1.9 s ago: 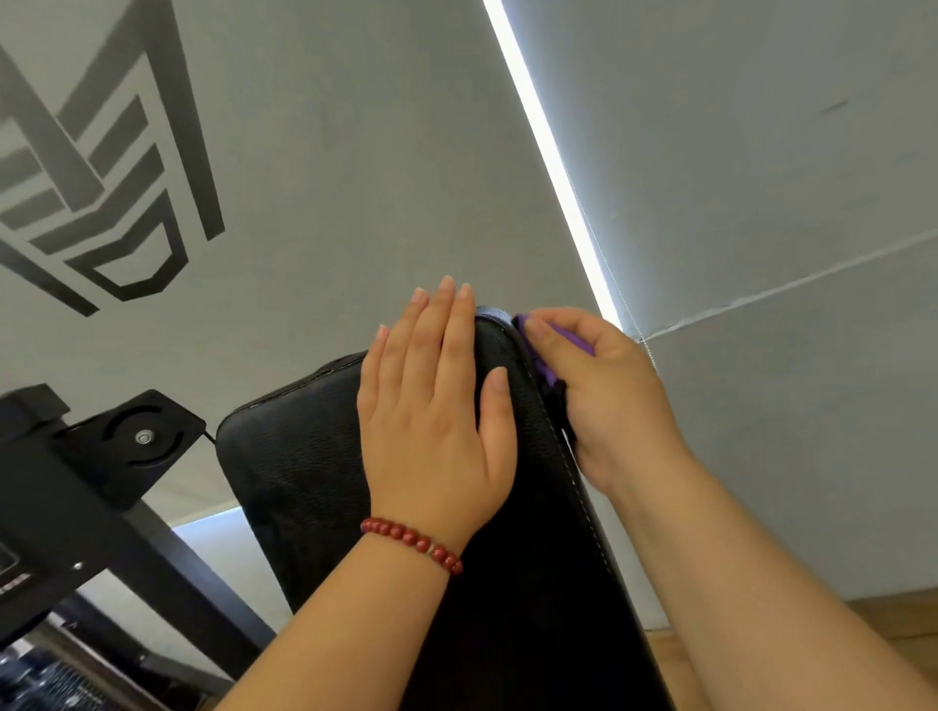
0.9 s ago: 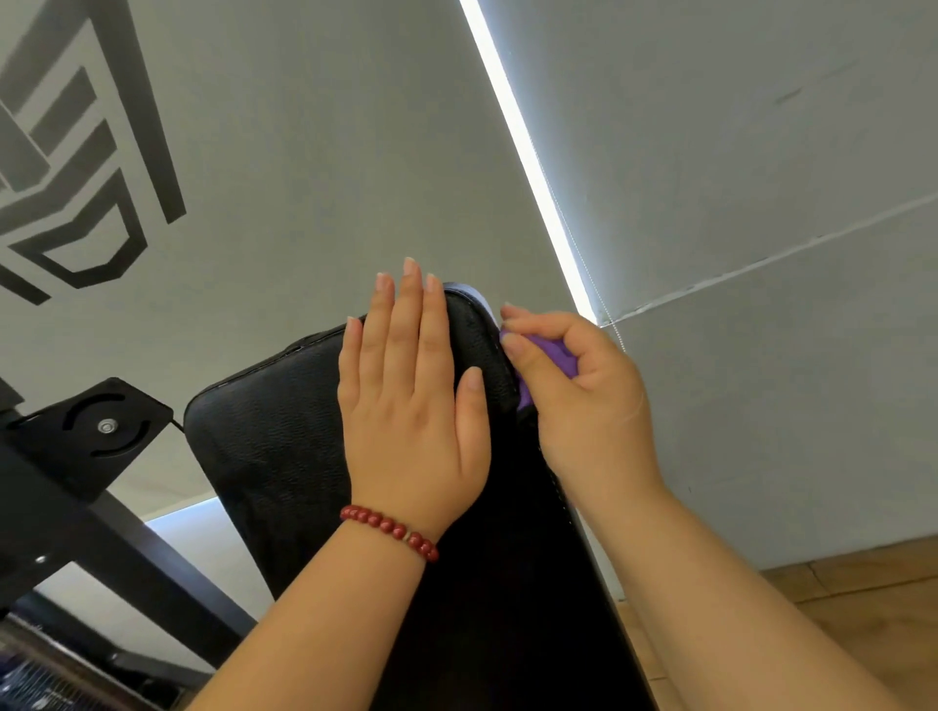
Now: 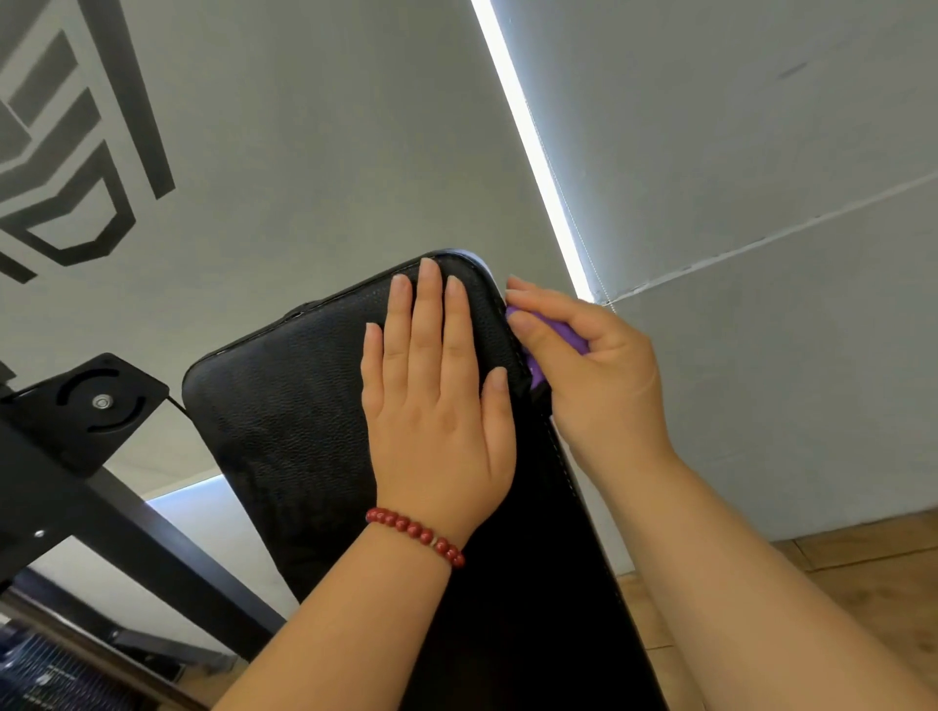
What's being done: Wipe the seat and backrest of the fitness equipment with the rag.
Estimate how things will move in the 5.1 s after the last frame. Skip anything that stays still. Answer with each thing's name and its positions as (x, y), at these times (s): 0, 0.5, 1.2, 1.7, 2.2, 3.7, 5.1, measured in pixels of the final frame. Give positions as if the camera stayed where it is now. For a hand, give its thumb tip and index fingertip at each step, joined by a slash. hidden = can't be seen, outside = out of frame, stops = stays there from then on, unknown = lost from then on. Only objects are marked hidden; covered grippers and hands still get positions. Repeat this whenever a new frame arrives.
purple and black rag: (550, 342) (560, 377) (559, 378) (574, 397) (581, 441) (585, 439) (603, 492)
left hand: (486, 356)/(434, 274) (497, 371)/(446, 292) (504, 381)/(453, 305) (510, 393)/(454, 311) (514, 424)/(474, 343) (529, 434)/(477, 362) (532, 473)/(495, 396)
right hand: (511, 322)/(510, 293) (532, 355)/(525, 344) (533, 351)/(523, 351) (546, 384)/(538, 364) (552, 428)/(552, 398) (558, 426)/(550, 411) (571, 471)/(571, 444)

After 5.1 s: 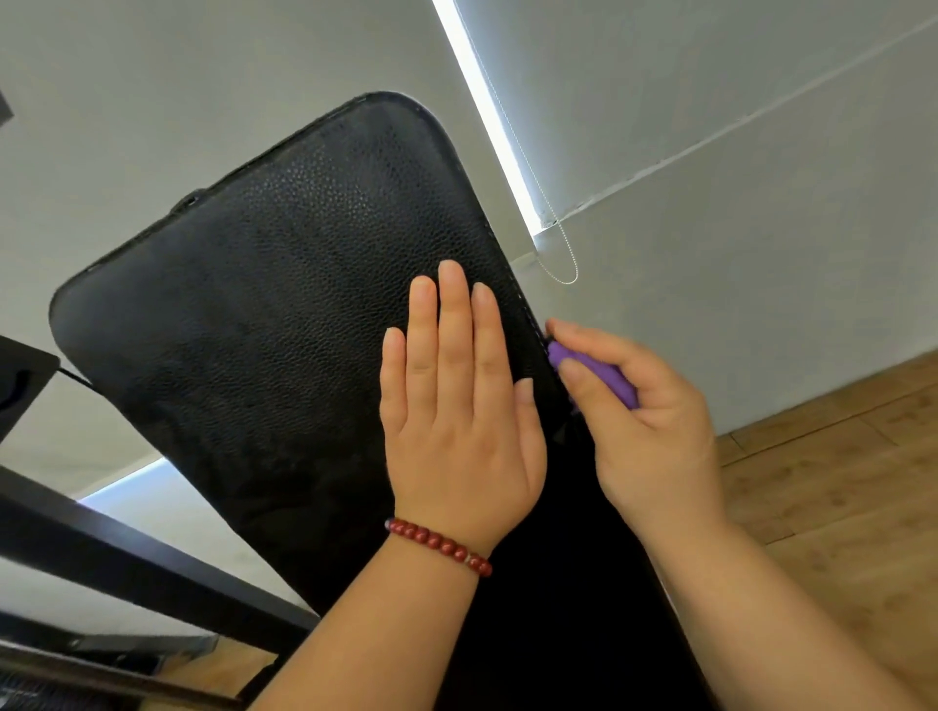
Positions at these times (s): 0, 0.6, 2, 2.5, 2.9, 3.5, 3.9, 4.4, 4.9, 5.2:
purple and black rag: (595, 374) (579, 349) (617, 418) (612, 406) (611, 413) (616, 447) (621, 458) (650, 497) (664, 521) (653, 506)
left hand: (515, 367)/(463, 281) (535, 382)/(473, 298) (555, 406)/(506, 322) (555, 414)/(509, 332) (572, 428)/(520, 352) (580, 440)/(529, 364) (583, 441)/(536, 366) (593, 467)/(549, 395) stops
right hand: (557, 360)/(556, 325) (549, 344)/(544, 321) (580, 409)/(577, 371) (578, 402)/(577, 365) (579, 408)/(577, 383) (590, 430)/(578, 418) (598, 449)/(586, 435) (624, 487)/(612, 461) (641, 511)/(632, 471) (625, 499)/(623, 465)

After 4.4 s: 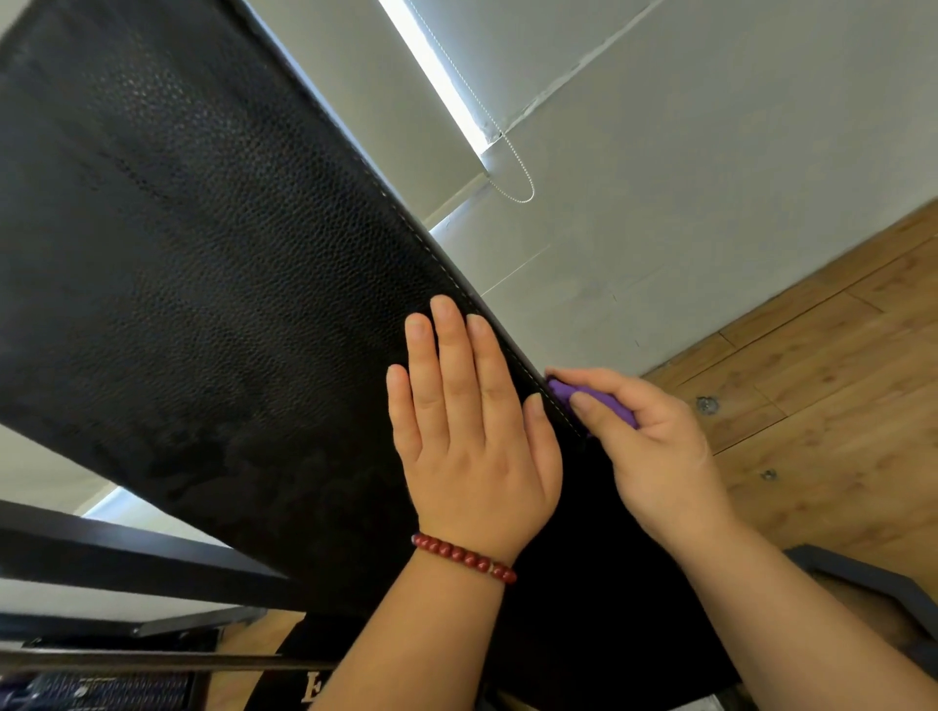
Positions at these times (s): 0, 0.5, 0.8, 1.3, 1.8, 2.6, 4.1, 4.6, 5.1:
purple and black rag: (594, 402) (605, 423) (595, 410) (613, 428) (592, 399) (616, 442) (639, 474) (647, 477) (653, 490)
left hand: (522, 380)/(455, 309) (525, 382)/(457, 310) (523, 383)/(457, 311) (540, 392)/(475, 320) (548, 402)/(493, 332) (586, 459)/(549, 390) (579, 458)/(544, 397) (594, 460)/(547, 400) (604, 467)/(554, 409)
right hand: (567, 397)/(549, 371) (582, 417)/(566, 377) (569, 409)/(557, 372) (585, 425)/(572, 397) (561, 391)/(549, 379) (592, 433)/(578, 427) (617, 464)/(606, 431) (622, 466)/(604, 448) (626, 473)/(610, 465)

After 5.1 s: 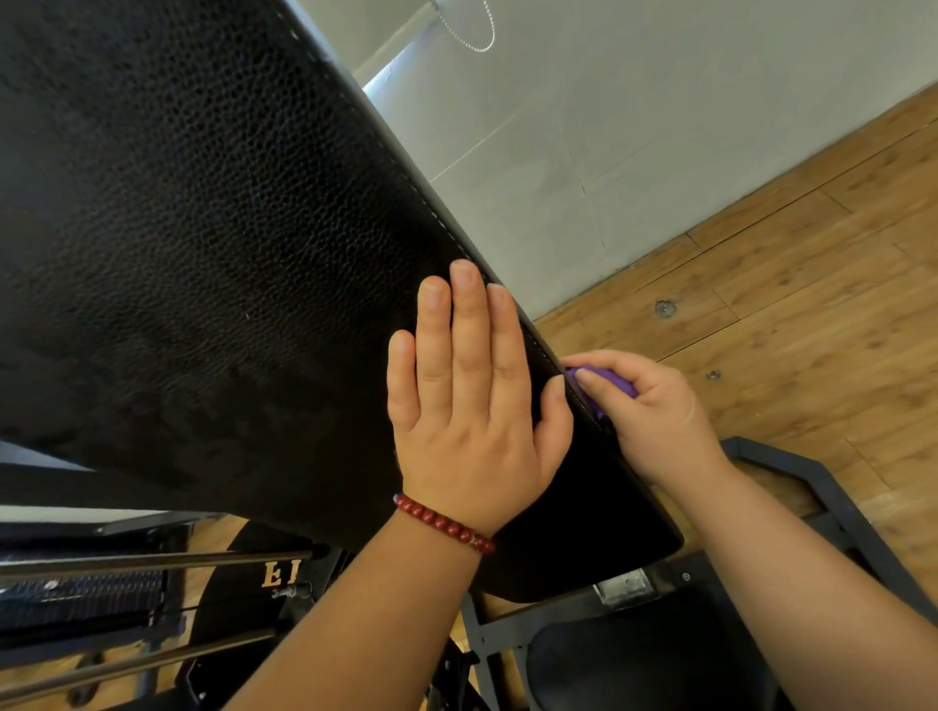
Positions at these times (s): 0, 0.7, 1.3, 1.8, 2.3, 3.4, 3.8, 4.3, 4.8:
purple and black rag: (602, 386) (596, 378) (621, 417) (627, 426) (618, 410) (624, 417) (627, 426) (639, 441) (638, 439)
left hand: (547, 358)/(479, 277) (571, 413)/(524, 343) (575, 416)/(523, 353) (578, 418)/(528, 361) (581, 423)/(533, 368) (588, 428)/(543, 372) (589, 430)/(545, 375) (597, 436)/(552, 383) (612, 457)/(581, 405)
right hand: (574, 368)/(556, 358) (578, 368)/(561, 349) (602, 410)/(587, 380) (608, 415)/(600, 382) (599, 400)/(590, 369) (598, 407)/(581, 398) (605, 413)/(589, 405) (618, 428)/(604, 417) (620, 429)/(602, 413)

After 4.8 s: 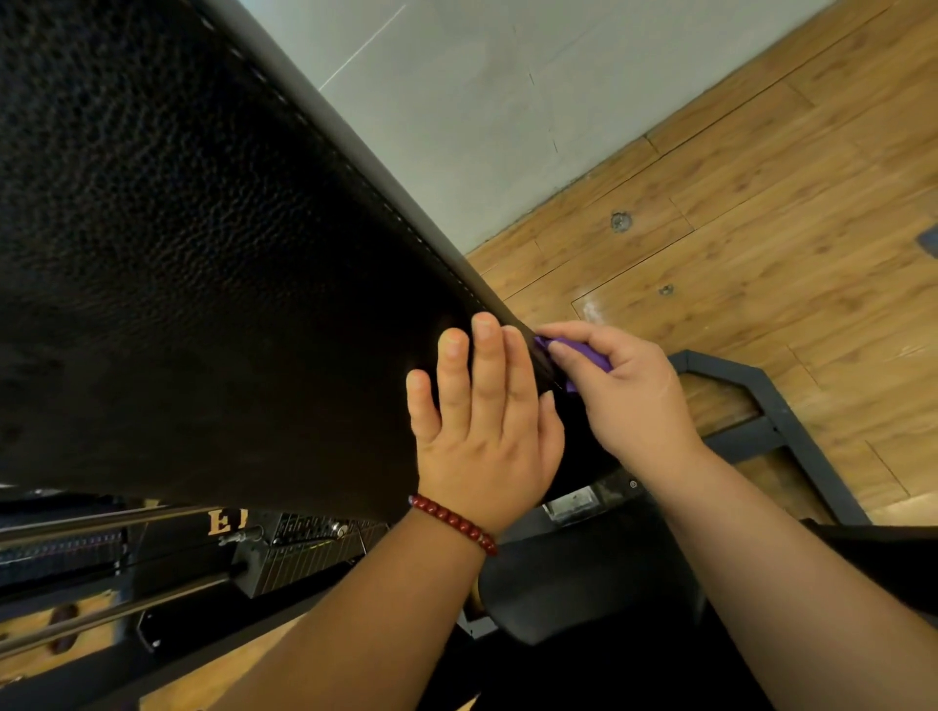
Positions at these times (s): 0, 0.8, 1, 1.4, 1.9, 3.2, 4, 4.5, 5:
purple and black rag: (575, 356) (584, 369) (582, 372) (564, 338) (590, 376) (616, 412) (605, 394) (592, 403) (587, 390)
left hand: (542, 379)/(492, 314) (546, 380)/(503, 318) (544, 382)/(504, 320) (541, 383)/(508, 322) (542, 381)/(512, 322) (565, 390)/(527, 340) (562, 392)/(531, 340) (557, 392)/(534, 337) (555, 396)/(540, 339)
right hand: (555, 346)/(534, 328) (563, 361)/(549, 340) (563, 364)/(548, 338) (540, 334)/(522, 318) (575, 371)/(554, 355) (605, 403)/(595, 374) (593, 381)/(592, 354) (587, 367)/(580, 389) (581, 360)/(582, 384)

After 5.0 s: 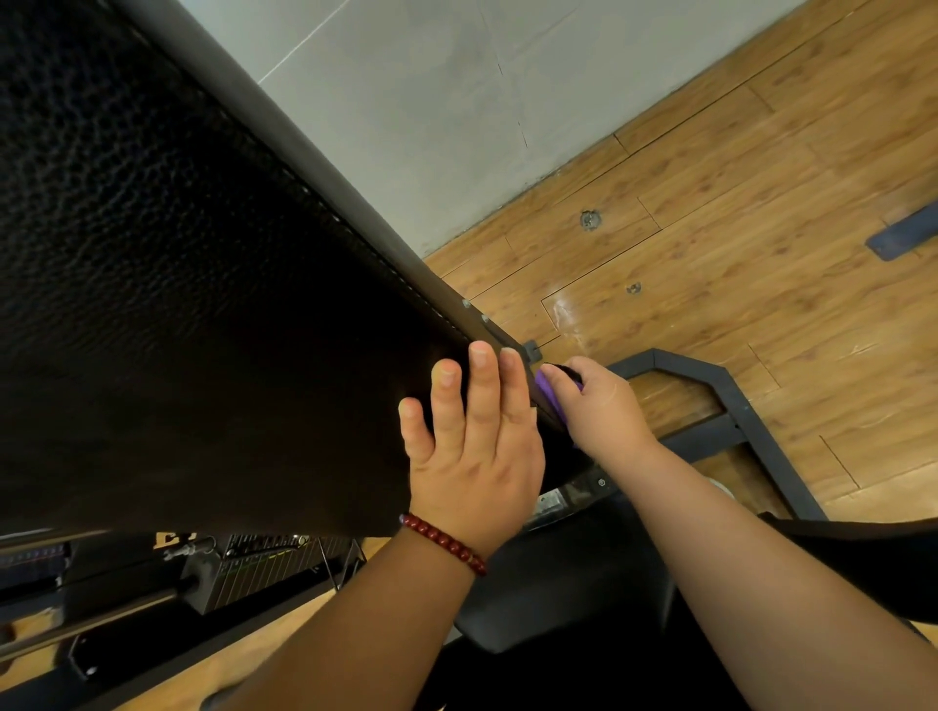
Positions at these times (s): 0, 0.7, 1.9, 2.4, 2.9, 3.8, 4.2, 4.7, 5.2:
purple and black rag: (553, 391) (563, 408) (569, 412) (576, 419) (583, 434) (588, 423) (589, 429) stops
left hand: (517, 400)/(496, 339) (531, 403)/(510, 348) (534, 412)/(531, 354) (540, 413)/(533, 356) (548, 417)/(546, 361) (572, 434)/(568, 381) (571, 437)/(571, 384) stops
right hand: (546, 360)/(548, 385) (556, 373)/(555, 395) (565, 385)/(568, 409) (574, 393)/(574, 421) (586, 409)/(579, 429) (573, 404)/(575, 416) (576, 411)/(580, 423) stops

